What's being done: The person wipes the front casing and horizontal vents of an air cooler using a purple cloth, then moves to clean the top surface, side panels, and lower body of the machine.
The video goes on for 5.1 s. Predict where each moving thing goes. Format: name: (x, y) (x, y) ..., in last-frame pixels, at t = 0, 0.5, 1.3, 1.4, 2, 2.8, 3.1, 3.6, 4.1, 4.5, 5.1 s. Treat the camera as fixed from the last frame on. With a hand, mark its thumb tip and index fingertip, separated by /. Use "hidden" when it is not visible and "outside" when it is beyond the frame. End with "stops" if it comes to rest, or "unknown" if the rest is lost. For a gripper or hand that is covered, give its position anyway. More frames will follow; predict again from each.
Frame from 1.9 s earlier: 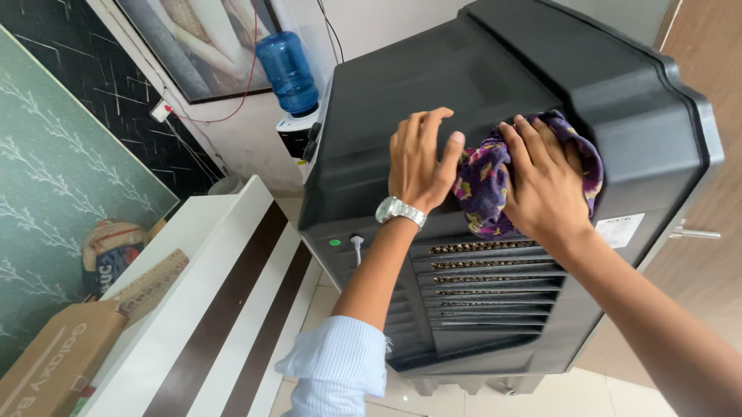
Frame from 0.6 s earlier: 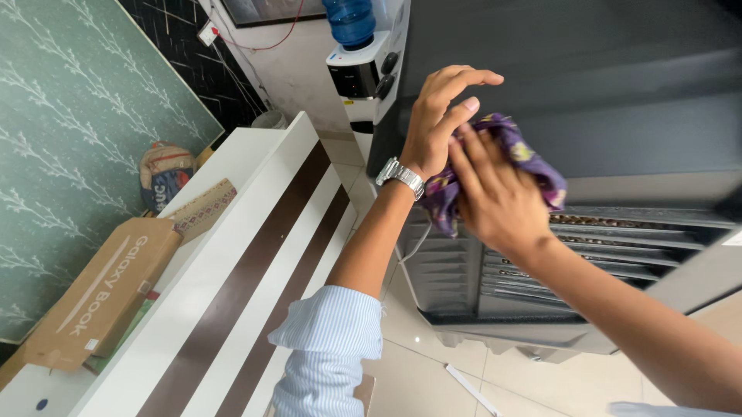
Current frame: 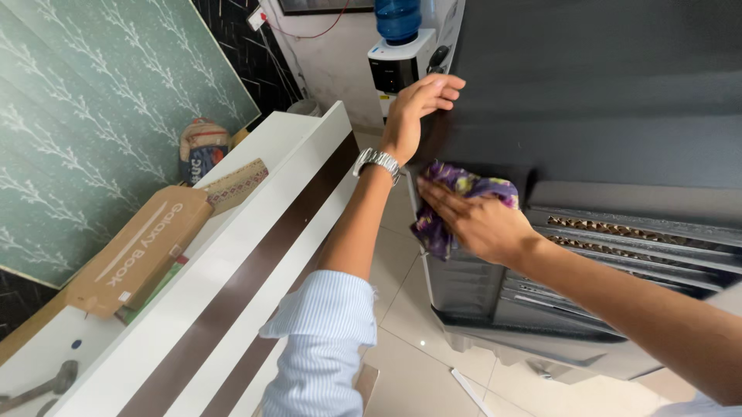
purple patterned cloth: (461, 203) (449, 206) (488, 228) (492, 222) (575, 230) (643, 231) (707, 218) outside outside outside (676, 221)
left hand: (438, 83)/(463, 88) (448, 136)/(455, 109) (464, 147)/(462, 109) (466, 148)/(463, 110) (472, 140)/(467, 108) (592, 220)/(606, 223) (698, 264)/(682, 240) outside outside (718, 213)/outside (693, 226)/(681, 213)
right hand: (455, 217)/(423, 175) (451, 217)/(428, 195) (498, 239)/(464, 206) (492, 234)/(467, 198) (566, 246)/(548, 217) (677, 287)/(681, 234) (709, 230)/(713, 196) outside outside outside outside

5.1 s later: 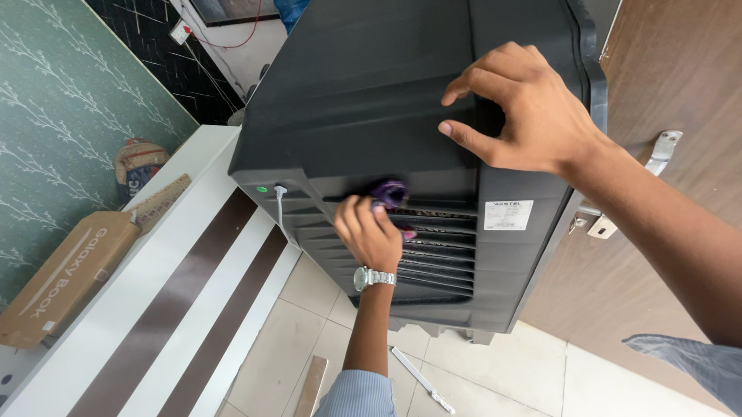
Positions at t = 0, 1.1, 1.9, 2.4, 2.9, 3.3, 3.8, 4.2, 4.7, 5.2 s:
purple patterned cloth: (386, 206) (506, 98) (515, 243) (506, 139) (450, 175) (464, 208) (423, 196) (420, 209) (366, 218) (391, 215)
left hand: (397, 209)/(390, 200) (616, 49)/(606, 20) (545, 270)/(550, 238) (547, 171)/(534, 130) (496, 187)/(470, 151) (508, 223)/(501, 193) (446, 202)/(443, 178) (455, 210)/(452, 190) (351, 207)/(323, 208) (374, 217)/(371, 202)
right hand: (451, 133)/(457, 107) outside (508, 282)/(502, 250) (494, 177)/(496, 115) (441, 142)/(476, 70) (445, 138)/(470, 79) (448, 126)/(472, 84) (450, 121)/(479, 87) (455, 125)/(476, 94) (462, 127)/(481, 85)

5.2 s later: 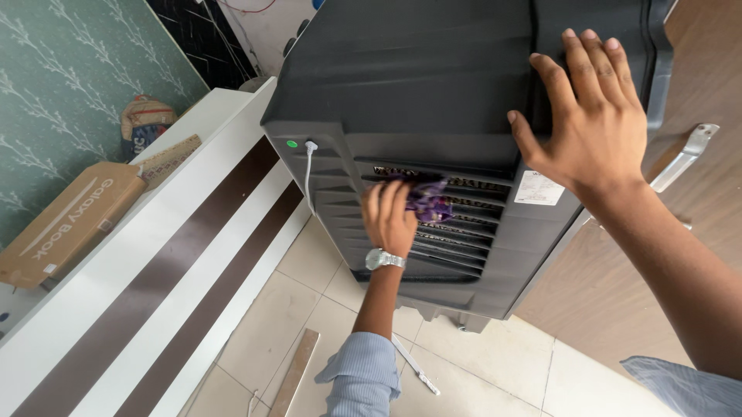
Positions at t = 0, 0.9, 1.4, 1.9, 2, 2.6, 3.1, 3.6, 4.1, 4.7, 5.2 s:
purple patterned cloth: (422, 199) (470, 210) (420, 209) (415, 209) (407, 207) (406, 226) (478, 241) (422, 235) (321, 205) (331, 224) (331, 231)
left hand: (404, 199)/(404, 184) (480, 223)/(472, 208) (415, 222)/(419, 202) (408, 222)/(413, 203) (408, 226)/(404, 203) (411, 238)/(397, 218) (486, 263)/(478, 249) (450, 262)/(435, 241) (352, 200)/(333, 200) (398, 232)/(371, 212) (382, 226)/(357, 215)
right hand: (522, 111)/(549, 69) (508, 184)/(507, 163) (508, 200)/(508, 178) (505, 218)/(499, 206) (498, 232)/(491, 223) (512, 253)/(508, 245) (472, 257)/(468, 244) (414, 262)/(406, 246) (393, 266)/(386, 257) (333, 231)/(328, 199) (329, 230)/(324, 196)

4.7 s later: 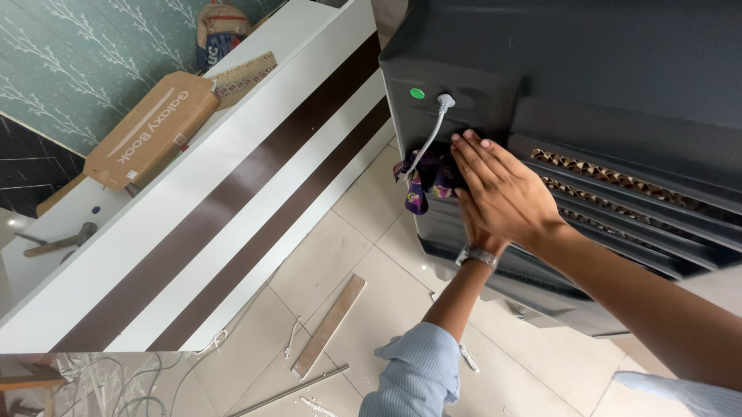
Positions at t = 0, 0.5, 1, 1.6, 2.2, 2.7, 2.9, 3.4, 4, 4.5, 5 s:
purple patterned cloth: (431, 174) (426, 182) (423, 175) (443, 190) (432, 173) (432, 176) (435, 173) (430, 174) (427, 192) (423, 182) (436, 186)
left hand: (525, 201)/(492, 166) (499, 188)/(465, 166) (500, 186)/(471, 162) (524, 199)/(495, 181) (510, 192)/(479, 172) (505, 196)/(489, 172) (504, 199)/(490, 171) (509, 200)/(504, 175) (502, 196)/(471, 180) (492, 197)/(482, 174) (478, 189)/(469, 164)
right hand: (456, 192)/(457, 142) (449, 189)/(452, 137) (464, 195)/(463, 155) (482, 194)/(490, 155) (480, 193)/(487, 159) (480, 203)/(487, 159) (481, 203)/(486, 160) (481, 209)/(480, 169) (480, 208)/(485, 169) (462, 202)/(468, 165) (451, 214)/(461, 176)

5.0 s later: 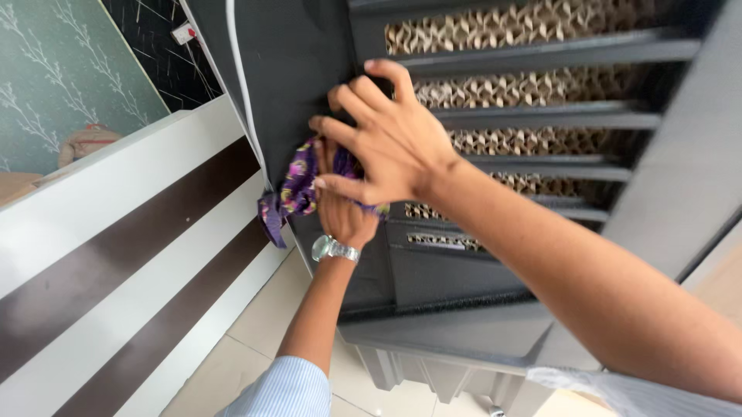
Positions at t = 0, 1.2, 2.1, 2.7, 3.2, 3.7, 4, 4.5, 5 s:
purple patterned cloth: (313, 185) (552, 308) (509, 311) (446, 260) (438, 252) (415, 252) (360, 247) (373, 272) (403, 329)
left hand: (377, 180)/(353, 142) (475, 290)/(483, 261) (362, 239)/(343, 202) (355, 236)/(338, 199) (346, 230)/(324, 196) (289, 247)/(251, 199) (250, 237)/(258, 197) (267, 238)/(250, 196) (252, 239)/(253, 195)
right hand: (319, 181)/(326, 118) (579, 240)/(571, 238) (536, 288)/(502, 256) (425, 263)/(401, 235) (366, 235)/(341, 219) (358, 252)/(322, 233) (322, 284)/(288, 258) (322, 286)/(284, 260) (362, 345)/(336, 328)

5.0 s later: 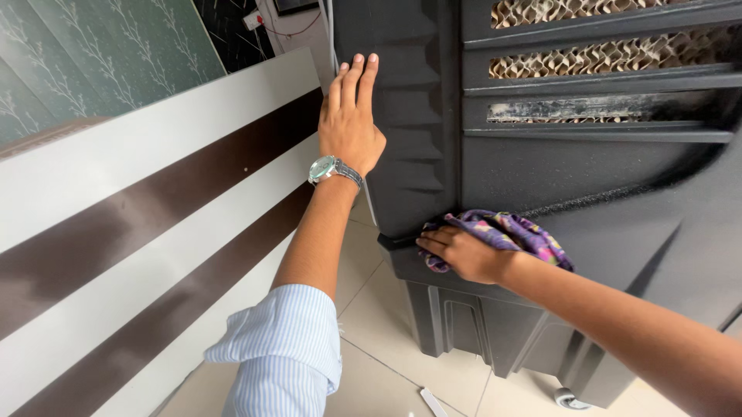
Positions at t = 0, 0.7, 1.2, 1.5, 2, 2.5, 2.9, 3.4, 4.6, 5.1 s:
purple patterned cloth: (496, 240) (694, 194) (578, 186) (603, 224) (614, 237) (419, 338) (340, 377) (521, 286) (528, 188) (515, 211)
left hand: (357, 120)/(370, 58) (376, 130)/(371, 61) (389, 133)/(370, 58) (431, 163)/(422, 99) (574, 277)/(534, 209) (401, 326)/(404, 318) (349, 362)/(352, 356) (526, 307)/(497, 262) (546, 211)/(524, 191) (521, 231)/(507, 209)
right hand: (450, 256)/(422, 239) (657, 217)/(608, 167) (515, 212)/(476, 165) (556, 236)/(521, 210) (578, 227)/(549, 196) (461, 347)/(451, 301) (498, 362)/(484, 346) (527, 291)/(514, 263) (632, 174)/(647, 124) (626, 182)/(636, 132)

